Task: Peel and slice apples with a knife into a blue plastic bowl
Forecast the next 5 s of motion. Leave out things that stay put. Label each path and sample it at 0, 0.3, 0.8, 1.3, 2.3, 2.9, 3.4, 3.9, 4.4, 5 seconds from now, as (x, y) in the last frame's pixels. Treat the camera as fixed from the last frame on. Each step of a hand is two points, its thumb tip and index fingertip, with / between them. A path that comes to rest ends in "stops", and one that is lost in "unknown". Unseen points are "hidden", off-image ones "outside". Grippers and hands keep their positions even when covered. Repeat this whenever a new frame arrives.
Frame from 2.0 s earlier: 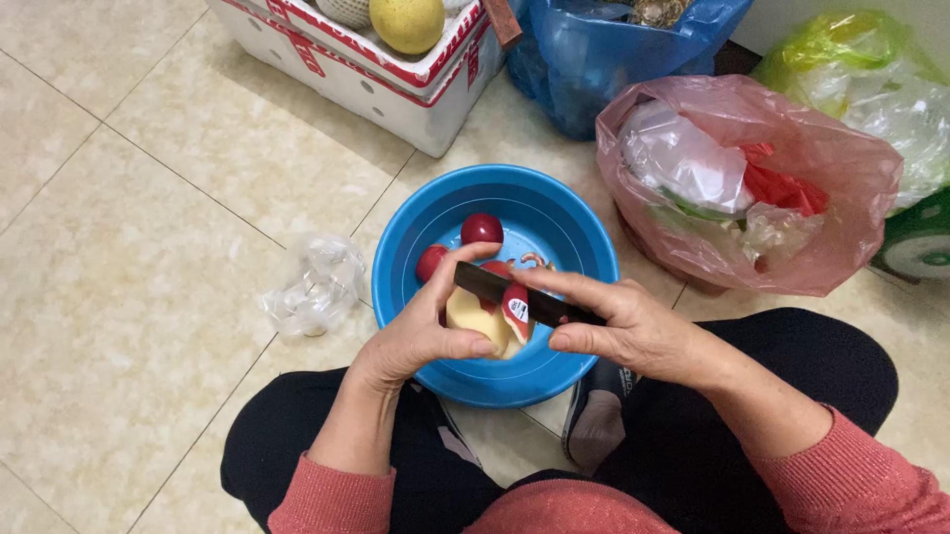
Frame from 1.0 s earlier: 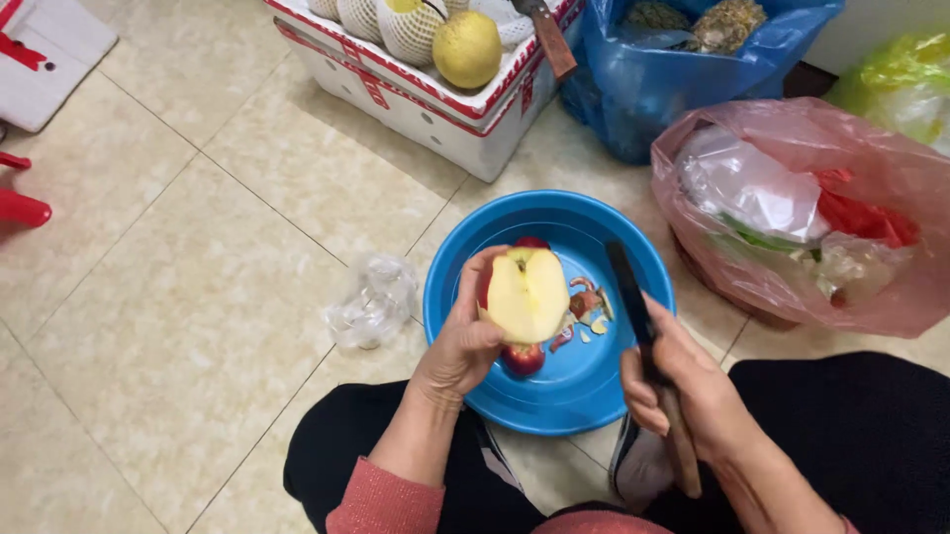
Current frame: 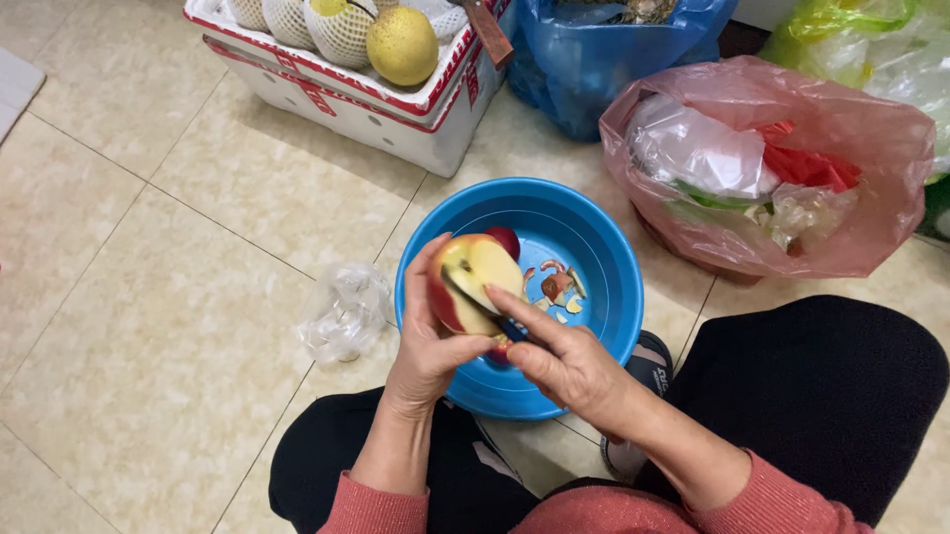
knife with dark blade and wooden handle: (525, 338) (526, 339) (627, 309) (553, 334) (542, 330) (543, 329) (539, 296) (517, 264) (524, 258) (556, 254)
large apple, red skin and pale flesh: (475, 283) (477, 288) (457, 289) (465, 294) (468, 317) (475, 345) (475, 286) (489, 286) (475, 292) (468, 309)
left hand: (493, 345)/(439, 239) (494, 350)/(446, 245) (457, 343)/(437, 240) (474, 329)/(455, 244) (489, 370)/(476, 266) (473, 392)/(491, 283) (455, 322)/(461, 241) (474, 308)/(472, 256) (464, 313)/(461, 257) (442, 343)/(443, 272)
right hand: (513, 353)/(491, 291) (516, 350)/(492, 294) (619, 271)/(583, 235) (528, 366)/(499, 267) (517, 370)/(489, 281) (539, 354)/(504, 301) (544, 331)/(524, 261) (545, 271)/(526, 248) (543, 275)/(526, 247) (563, 281)/(553, 264)

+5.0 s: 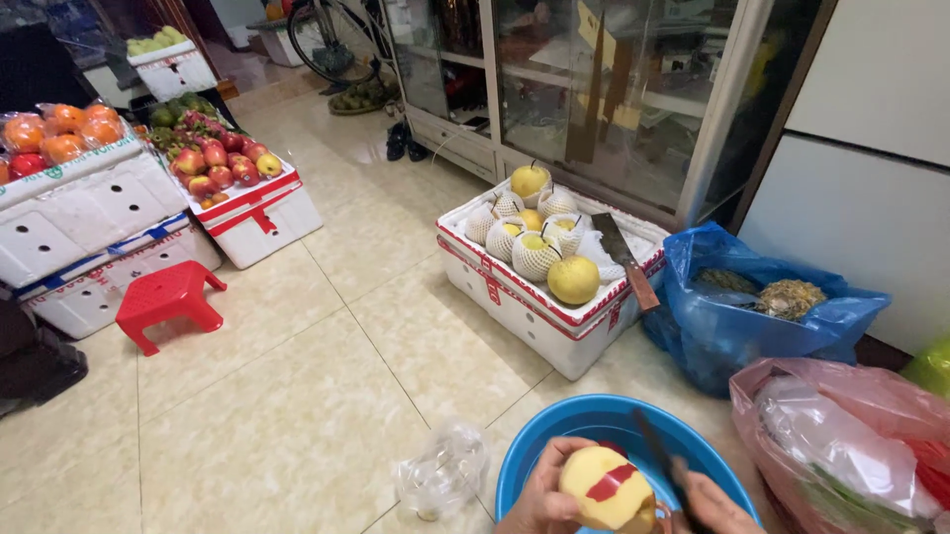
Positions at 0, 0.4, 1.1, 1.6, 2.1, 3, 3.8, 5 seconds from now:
knife with dark blade and wooden handle: (675, 478) outside (640, 509) (659, 507) (667, 514) (668, 497) (677, 513) outside
large apple, red skin and pale flesh: (606, 487) (582, 448) (598, 458) (610, 456) (606, 460) (608, 468) (609, 482) (581, 461)
left hand: (578, 507)/(587, 445) (568, 478)/(559, 416) (581, 476)/(576, 430) (603, 479)/(588, 426) (610, 497)/(587, 422) (611, 503)/(587, 429) (597, 533)/(587, 438) (543, 428)/(585, 440)
right hand: (679, 509)/(670, 487) (687, 515)/(663, 482) (637, 486)/(624, 461) outside/(649, 456) outside/(632, 451) (635, 523)/(633, 448) (670, 525)/(649, 462) outside/(646, 474)

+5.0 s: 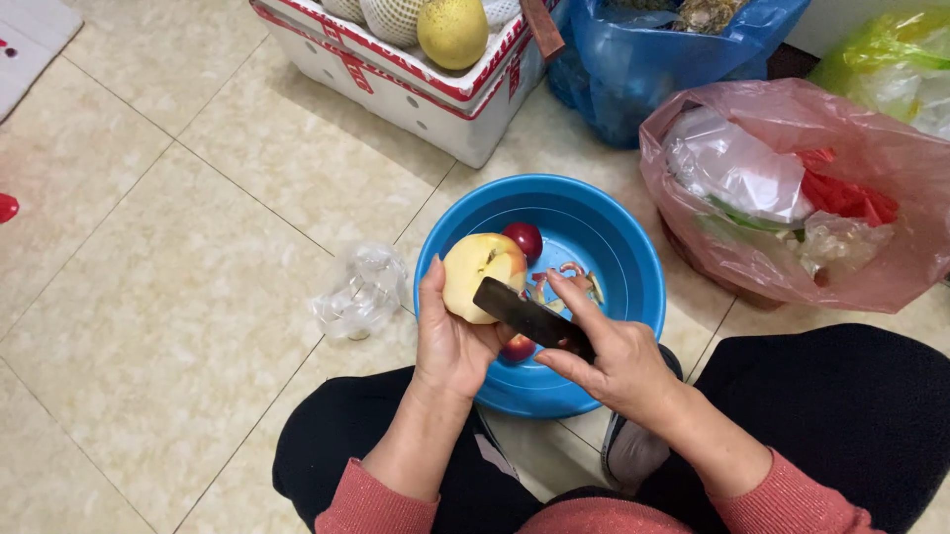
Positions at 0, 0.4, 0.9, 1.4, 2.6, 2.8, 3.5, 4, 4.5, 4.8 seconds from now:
knife with dark blade and wooden handle: (564, 335) (565, 325) (553, 311) (570, 323) (584, 324) (596, 334) (610, 360) (523, 319) stops
large apple, red skin and pale flesh: (484, 276) (483, 287) (491, 294) (479, 282) (484, 281) (484, 275) (479, 254) stops
left hand: (431, 253)/(486, 251) (438, 254)/(481, 256) (448, 281)/(463, 249) (427, 257)/(489, 258) (431, 258)/(495, 259) (430, 259)/(491, 252) (423, 254)/(482, 234) (438, 263)/(474, 230) (447, 253)/(468, 231) (458, 265)/(454, 217)
right hand: (541, 360)/(554, 274) (542, 354)/(538, 267) (532, 338)/(527, 261) (559, 346)/(562, 260) (570, 286)/(561, 272) (577, 297)/(576, 278) (598, 314)/(593, 282) (520, 319)/(527, 242) (512, 314)/(528, 229) (510, 314)/(529, 226)

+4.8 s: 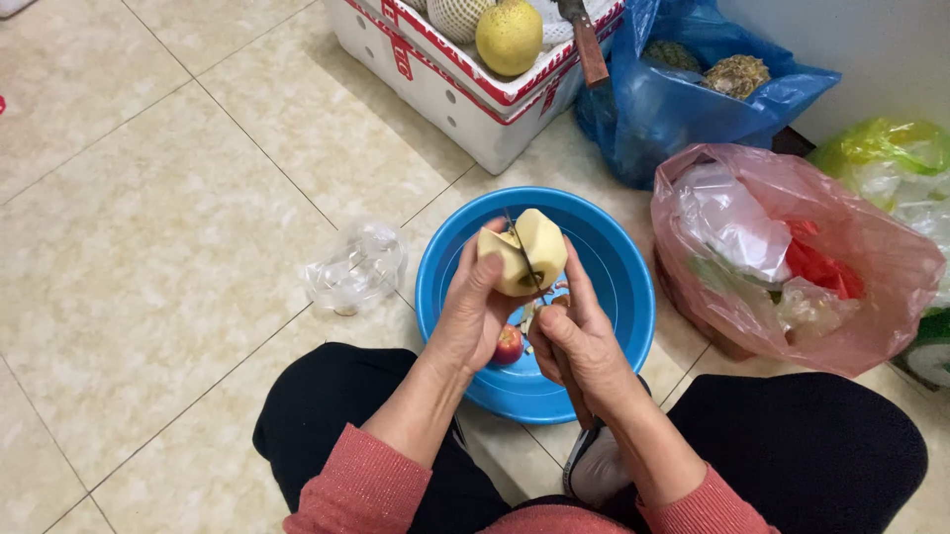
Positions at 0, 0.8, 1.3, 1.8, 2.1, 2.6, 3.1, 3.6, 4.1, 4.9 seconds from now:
knife with dark blade and wooden handle: (546, 314) (545, 333) (544, 330) (545, 324) (535, 326) (569, 316) (548, 341) (556, 347) (566, 334) (549, 337)
large apple, red skin and pale flesh: (521, 254) (523, 270) (525, 272) (527, 275) (516, 285) (482, 294) (463, 290) (472, 290) (515, 289) (522, 284)
peeled apple half: hidden hidden hidden hidden hidden (579, 250) (538, 318) stops
left hand: (503, 257)/(494, 217) (533, 277)/(483, 224) (536, 278)/(480, 227) (533, 277)/(494, 238) (526, 288)/(492, 248) (485, 284)/(479, 254) (420, 267)/(465, 256) (426, 263)/(476, 257) (551, 323)/(507, 248) (500, 284)/(500, 255)
right hand: (544, 311)/(567, 237) (538, 311)/(563, 240) (543, 313)/(565, 247) (549, 318)/(573, 250) (540, 318)/(555, 258) (595, 290)/(565, 311) (553, 312)/(543, 334) (556, 310)/(552, 339) (582, 299)/(563, 343) (548, 345)/(552, 266)

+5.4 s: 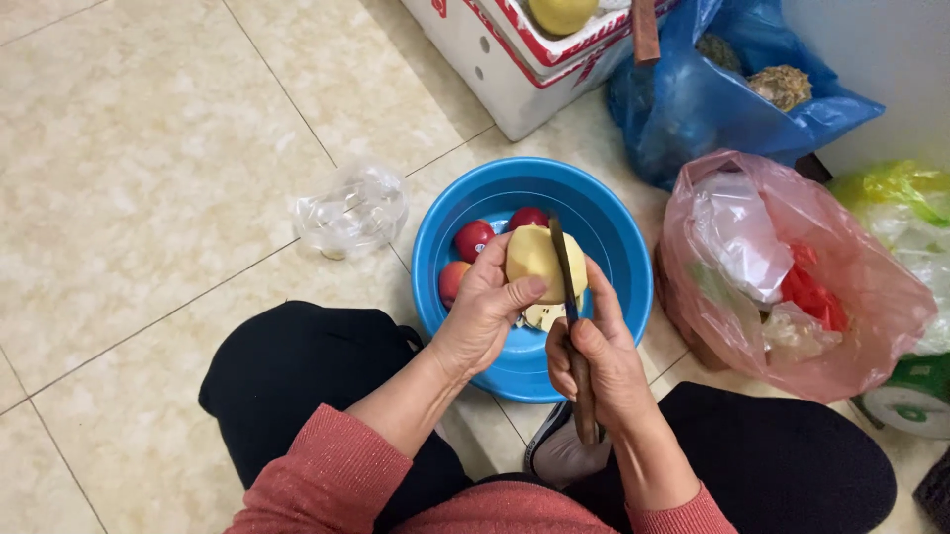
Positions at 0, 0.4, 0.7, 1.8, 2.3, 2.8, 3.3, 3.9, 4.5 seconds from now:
knife with dark blade and wooden handle: (573, 326) (573, 321) (574, 323) (549, 319) (553, 322) (578, 317) (611, 318) (559, 323) (545, 335)
large apple, red skin and pale flesh: (545, 266) (551, 265) (554, 267) (537, 261) (545, 263) (542, 271) (540, 271) (499, 271) (509, 269)
peeled apple wedge: hidden hidden hidden hidden hidden (583, 265) (578, 270) (566, 297) (582, 295)
left hand: (544, 280)/(530, 231) (550, 279)/(538, 231) (535, 266)/(540, 241) (514, 249)/(528, 226) (530, 256)/(537, 235) (532, 251)/(542, 232) (525, 259)/(537, 232) (484, 248)/(505, 233) (500, 248)/(506, 228)
right hand: (582, 321)/(584, 255) (580, 310)/(589, 248) (589, 306)/(591, 241) (550, 310)/(586, 244) (552, 306)/(586, 246) (590, 300)/(599, 243) (648, 287)/(619, 341) (562, 289)/(569, 290) (526, 352)/(534, 273)

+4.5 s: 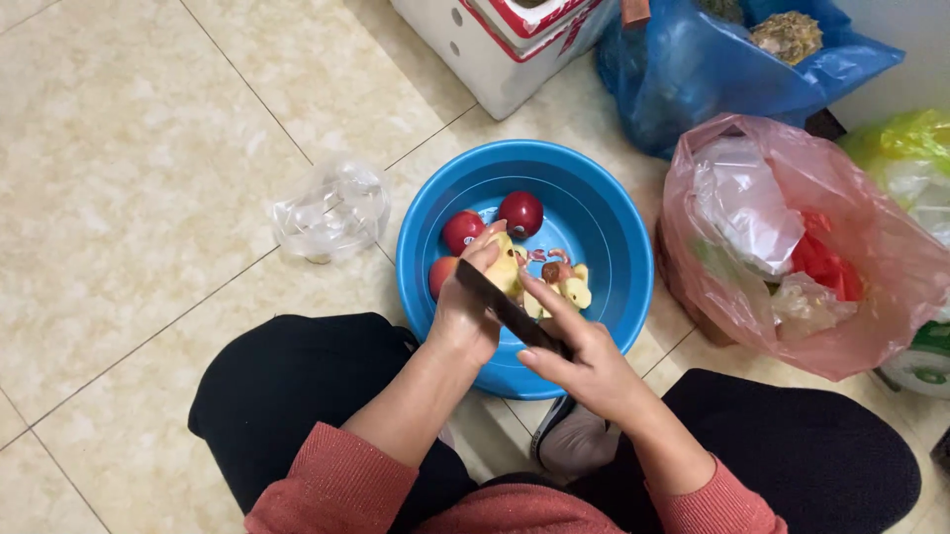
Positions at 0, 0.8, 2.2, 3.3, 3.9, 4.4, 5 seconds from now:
knife with dark blade and wooden handle: (543, 340) (541, 319) (564, 313) (579, 329) (648, 294) (635, 290) (685, 310)
large apple, red skin and pale flesh: (502, 267) (507, 261) (534, 258) (528, 263) (326, 217) (350, 223) (350, 223)
left hand: (490, 246)/(496, 221) (494, 240)/(515, 229) (516, 277)/(530, 213) (522, 281)/(518, 244) (330, 212)/(306, 204) (463, 214)/(466, 193) (581, 304)/(584, 304)
right hand: (523, 360)/(528, 273) (517, 338)/(521, 265) (521, 323)/(554, 240) (572, 282)/(571, 240) (660, 252)/(655, 234) (609, 279)/(663, 252) (666, 293)/(714, 270)

